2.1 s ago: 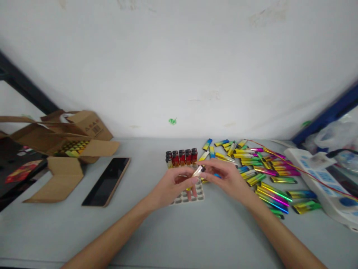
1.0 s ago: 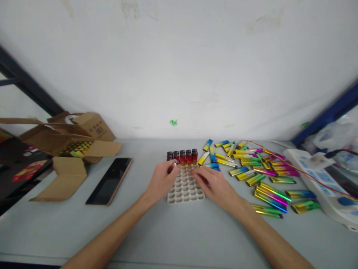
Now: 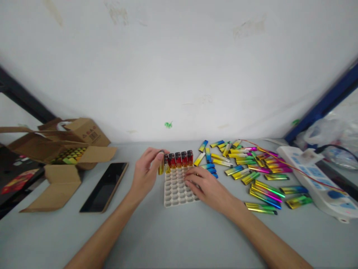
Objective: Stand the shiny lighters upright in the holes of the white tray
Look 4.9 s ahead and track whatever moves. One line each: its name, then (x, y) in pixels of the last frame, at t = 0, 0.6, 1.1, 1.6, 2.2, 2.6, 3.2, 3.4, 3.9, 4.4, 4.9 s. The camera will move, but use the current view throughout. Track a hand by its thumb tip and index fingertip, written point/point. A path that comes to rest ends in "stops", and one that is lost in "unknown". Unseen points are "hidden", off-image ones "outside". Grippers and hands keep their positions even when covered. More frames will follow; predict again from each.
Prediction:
shiny gold and silver lighter: (161, 165) (171, 165) (172, 165) stops
shiny gold and silver lighter: (222, 162) (222, 162) (222, 162) (222, 162) (219, 157) (184, 176) (173, 167) (172, 169) (170, 171) (164, 163) (178, 163)
left hand: (163, 153)/(168, 156) (172, 162)/(173, 159) (174, 166)/(175, 163) (173, 165)/(173, 158) (182, 181)/(186, 183) (192, 181)/(192, 172) (182, 168)/(178, 178) (180, 164)/(174, 179) (175, 161)/(171, 178) (166, 156)/(168, 159) (177, 164)/(176, 160)
right hand: (186, 184)/(183, 182) (188, 180)/(186, 180) (190, 178)/(187, 181) (234, 155)/(230, 154) (225, 159)/(227, 162) (193, 171)/(196, 171) (199, 167)/(197, 167) (197, 168)/(196, 170) (196, 168)/(196, 173) (191, 176)/(190, 173) (186, 185)/(185, 180)

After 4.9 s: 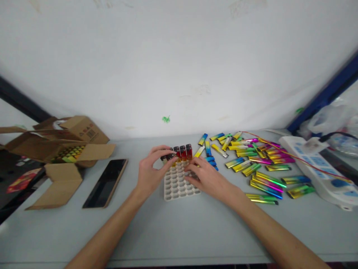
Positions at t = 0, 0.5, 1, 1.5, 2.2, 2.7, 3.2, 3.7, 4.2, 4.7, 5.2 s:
shiny gold and silver lighter: (219, 150) (219, 150) (219, 150) (217, 146) (182, 169) (168, 165) (166, 165) (163, 164) (164, 163) (180, 156) (184, 156)
left hand: (175, 158)/(174, 154) (177, 160)/(177, 155) (175, 159)/(173, 146) (169, 162)/(171, 156) (187, 170)/(183, 171) (172, 154)/(176, 165) (169, 153)/(171, 168) (164, 149)/(170, 167) (167, 150)/(172, 162) (184, 160)/(187, 155) (187, 159)/(188, 157)
right hand: (186, 178)/(185, 174) (185, 178)/(185, 173) (219, 143)/(217, 149) (221, 150)/(221, 148) (199, 156)/(200, 157) (197, 161)/(191, 158) (194, 166)/(187, 162) (190, 173)/(188, 171) (190, 173)/(188, 170) (188, 178)/(186, 173) (191, 176)/(188, 175)

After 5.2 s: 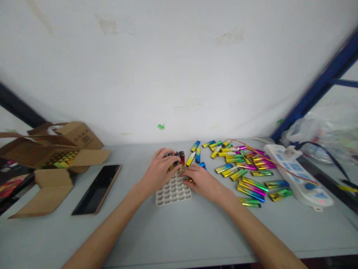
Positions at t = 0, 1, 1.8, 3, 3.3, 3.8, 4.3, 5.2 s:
shiny gold and silver lighter: (216, 152) (216, 154) (207, 159) (170, 177) (164, 177) (166, 173) (182, 163) (181, 160)
left hand: (179, 165)/(181, 163) (175, 172)/(180, 167) (179, 177)/(183, 173) (175, 168)/(173, 173) (168, 165)/(165, 182) (168, 161)/(172, 176) (185, 164)/(186, 161) (178, 161)/(181, 153)
right hand: (183, 182)/(180, 180) (218, 147)/(215, 150) (205, 152)/(206, 144) (190, 161)/(189, 157) (189, 163)/(188, 165) (186, 168)/(185, 171) (175, 193)/(174, 180) (185, 175)/(183, 172)

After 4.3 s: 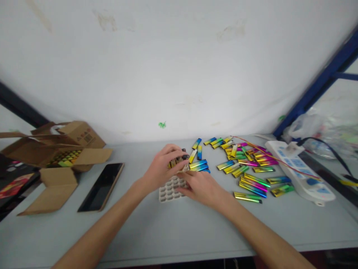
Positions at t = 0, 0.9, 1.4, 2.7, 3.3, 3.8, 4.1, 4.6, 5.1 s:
shiny gold and silver lighter: (192, 156) (192, 156) (192, 156) (167, 175) (167, 168) (155, 163) (154, 159) (156, 166) (161, 166)
left hand: (187, 161)/(189, 158) (181, 158)/(184, 150) (159, 160)/(163, 159) (177, 168)/(173, 174) (173, 165)/(165, 178) (157, 151)/(158, 163) (158, 152)/(156, 154) (161, 159)/(162, 160) (164, 168)/(162, 167)
right hand: (178, 189)/(177, 176) (187, 172)/(185, 169) (195, 154)/(191, 154) (190, 167)/(193, 173) (188, 169)/(192, 177) (186, 173)/(186, 175) (184, 176)/(185, 175) stops

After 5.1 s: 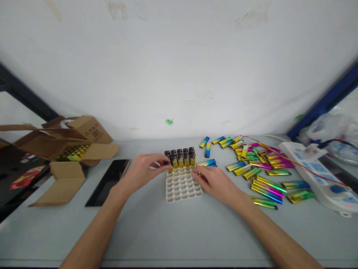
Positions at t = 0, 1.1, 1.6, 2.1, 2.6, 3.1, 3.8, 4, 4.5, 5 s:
shiny gold and silver lighter: (245, 151) (244, 149) (212, 151) (177, 173) (170, 165) (172, 164) (164, 160) (171, 162) (175, 164) (176, 165)
left hand: (171, 166)/(170, 165) (168, 164)/(165, 171) (184, 166)/(188, 171) (176, 158)/(182, 164) (180, 159)/(172, 175) (180, 161)/(172, 174) (166, 151)/(174, 149) (172, 156)/(175, 151) (175, 163)/(178, 160) (175, 163)/(178, 160)
right hand: (194, 175)/(192, 175) (242, 151)/(240, 149) (219, 148)/(219, 148) (201, 161)/(200, 161) (201, 163)/(198, 167) (199, 166)/(197, 169) (197, 169)/(195, 172) (196, 173)/(193, 175) (196, 173)/(193, 175) (201, 166)/(198, 169)

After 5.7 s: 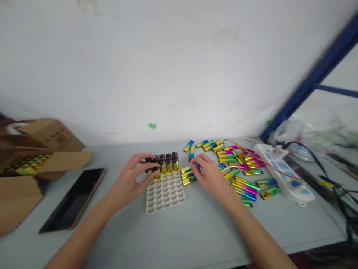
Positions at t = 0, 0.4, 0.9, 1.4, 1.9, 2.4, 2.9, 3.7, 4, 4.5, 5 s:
shiny gold and silver lighter: (219, 142) (219, 142) (216, 147) (169, 186) (158, 169) (152, 180) (154, 180) (163, 170) stops
left hand: (157, 171)/(161, 166) (155, 169)/(159, 163) (152, 169)/(156, 163) (172, 179)/(173, 185) (163, 169)/(162, 174) (158, 165)/(155, 186) (158, 163)/(163, 178) (162, 171)/(163, 168) (161, 173)/(164, 170) (165, 176)/(169, 161) (162, 175)/(165, 160)
right hand: (193, 164)/(190, 165) (220, 150)/(222, 145) (209, 151)/(215, 143) (167, 202)/(167, 162) (188, 169)/(185, 153) (184, 172)/(180, 167) (182, 175)/(179, 174) (174, 190)/(174, 181) (177, 185)/(174, 175) (191, 161)/(193, 173) (226, 143)/(217, 138)

